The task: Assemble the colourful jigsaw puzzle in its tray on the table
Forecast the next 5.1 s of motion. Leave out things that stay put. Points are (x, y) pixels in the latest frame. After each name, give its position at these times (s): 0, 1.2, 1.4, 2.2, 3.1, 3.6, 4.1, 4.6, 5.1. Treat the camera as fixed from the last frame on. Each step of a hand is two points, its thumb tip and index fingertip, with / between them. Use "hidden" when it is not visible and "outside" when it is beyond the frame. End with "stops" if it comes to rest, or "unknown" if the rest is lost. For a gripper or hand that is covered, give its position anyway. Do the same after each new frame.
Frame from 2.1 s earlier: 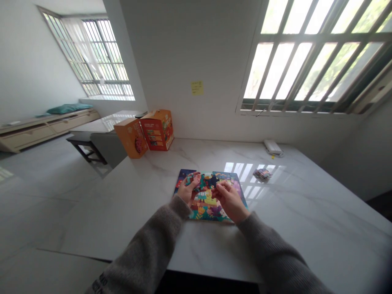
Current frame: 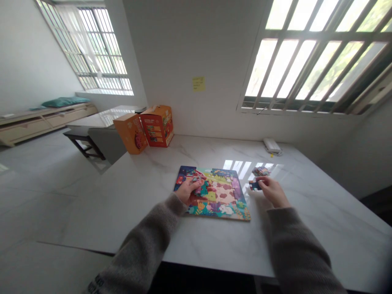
bunch of colourful puzzle pieces: (200, 186) (223, 186) (248, 180) (265, 193) stops
teal puzzle piece: hidden (207, 187) (205, 186) (209, 189) (213, 187) (220, 193) (215, 193) (219, 194) (219, 195)
left hand: (204, 182)/(204, 179) (207, 182)/(206, 182) (204, 179)/(203, 180) (215, 192)/(209, 192) (212, 187)/(206, 187) (210, 192)/(210, 191) (207, 195)/(208, 194) (208, 200)/(210, 198) (211, 205)/(212, 200)
right hand: (257, 181)/(255, 181) (223, 183)/(221, 182) (246, 178)/(246, 174) (230, 184)/(226, 180) (217, 186)/(216, 181) (221, 189)/(218, 188) (219, 190)/(216, 190) (223, 191)/(219, 190) (223, 192)/(220, 192)

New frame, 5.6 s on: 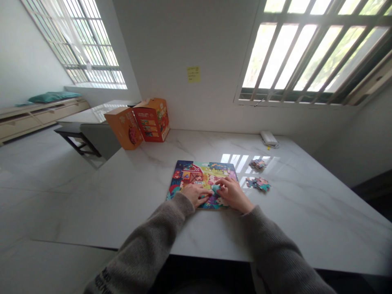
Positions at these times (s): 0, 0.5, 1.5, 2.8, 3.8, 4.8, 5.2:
left hand: (209, 198)/(212, 195) (209, 198)/(211, 194) (209, 200)/(204, 196) (222, 226)/(222, 207) (227, 226)/(227, 207) (196, 196)/(199, 194) (197, 190)/(200, 191)
right hand: (219, 189)/(216, 186) (220, 193)/(216, 192) (218, 193)/(212, 183) (218, 188)/(213, 182) (216, 187)/(215, 186) (221, 181)/(217, 178) (214, 182)/(210, 180)

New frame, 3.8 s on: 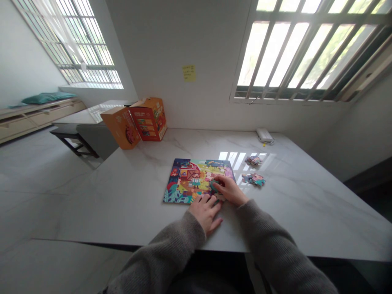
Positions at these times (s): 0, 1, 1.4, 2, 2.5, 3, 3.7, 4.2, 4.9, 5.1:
teal puzzle piece: (213, 185) (216, 180) (209, 181) (204, 185) (203, 185) (206, 183) stops
left hand: (223, 220)/(223, 202) (192, 192)/(196, 190) (194, 187)/(197, 187) (193, 190)/(195, 190) stops
right hand: (212, 183)/(211, 182) (217, 177)/(213, 175) (210, 178)/(206, 176) (204, 181)/(200, 178) (205, 180)/(200, 178) (207, 177)/(203, 175) (216, 175)/(212, 173) (256, 179)/(258, 174) (255, 185)/(257, 180) (253, 189)/(253, 183)

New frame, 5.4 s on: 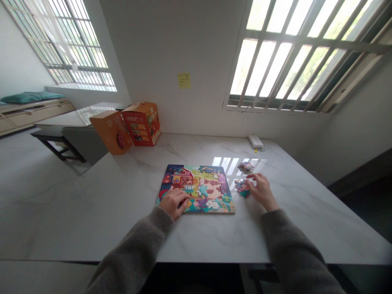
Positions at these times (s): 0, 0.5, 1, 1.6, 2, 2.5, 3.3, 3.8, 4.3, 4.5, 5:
navy and orange puzzle piece: (246, 167) (244, 166) (200, 180) (171, 172) (171, 177) (184, 187) (186, 187) (187, 187) (187, 186) hidden hidden
pink-purple puzzle piece: hidden hidden (244, 167) (244, 167) (244, 167) (244, 167) (246, 167) (248, 167) (218, 176) stops
left hand: (187, 200)/(189, 200) (186, 199)/(189, 199) (190, 188)/(190, 178) (171, 179)/(167, 167) (169, 182)/(168, 170) (180, 192)/(183, 178) (184, 191)/(186, 180) (182, 191)/(186, 180) (182, 187)/(186, 177) (193, 180)/(196, 174) (209, 181)/(212, 175)
right hand: (247, 180)/(247, 178) (245, 168)/(248, 165) (204, 187)/(198, 176) (208, 183)/(206, 176) (207, 184)/(203, 183) (198, 193)/(193, 190) (249, 167)/(250, 163) (248, 167)/(250, 164) (220, 180)/(215, 172) (219, 180)/(214, 172) (216, 180)/(214, 176)

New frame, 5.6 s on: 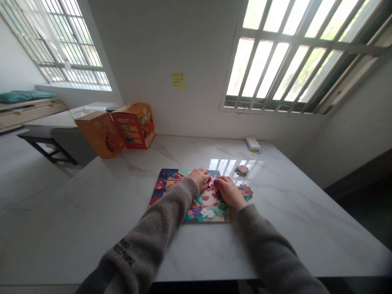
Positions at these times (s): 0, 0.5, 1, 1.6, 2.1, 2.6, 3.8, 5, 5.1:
pink and teal puzzle piece: hidden hidden hidden hidden (245, 191) (240, 190) (200, 194) (207, 191) (207, 192)
left hand: (209, 183)/(210, 181) (210, 184)/(210, 183) (202, 180)/(203, 178) (198, 202)/(200, 194) (197, 197)/(200, 191) (200, 196)/(204, 192) (203, 183)/(203, 183) (204, 189)/(199, 187) (206, 189)/(200, 188)
right hand: (219, 183)/(213, 183) (221, 186)/(213, 184) (220, 187)/(213, 184) (226, 182)/(220, 178) (241, 194)/(245, 186) (241, 192)/(243, 191) (208, 196)/(209, 193) (215, 195)/(212, 186) (212, 197)/(209, 191)

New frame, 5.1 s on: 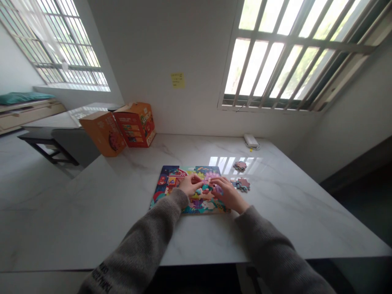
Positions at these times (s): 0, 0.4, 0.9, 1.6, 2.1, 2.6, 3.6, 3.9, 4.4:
left hand: (206, 183)/(201, 183) (203, 185)/(204, 183) (207, 192)/(208, 188) (208, 196)/(211, 190) (208, 196)/(212, 186) (210, 189)/(211, 184) stops
right hand: (212, 190)/(209, 184) (214, 188)/(213, 185) (217, 187)/(212, 186) (218, 187)/(212, 187) (218, 188)/(212, 187) (215, 188)/(211, 187) (213, 188)/(208, 185) (213, 189)/(209, 186) (222, 187)/(213, 188)

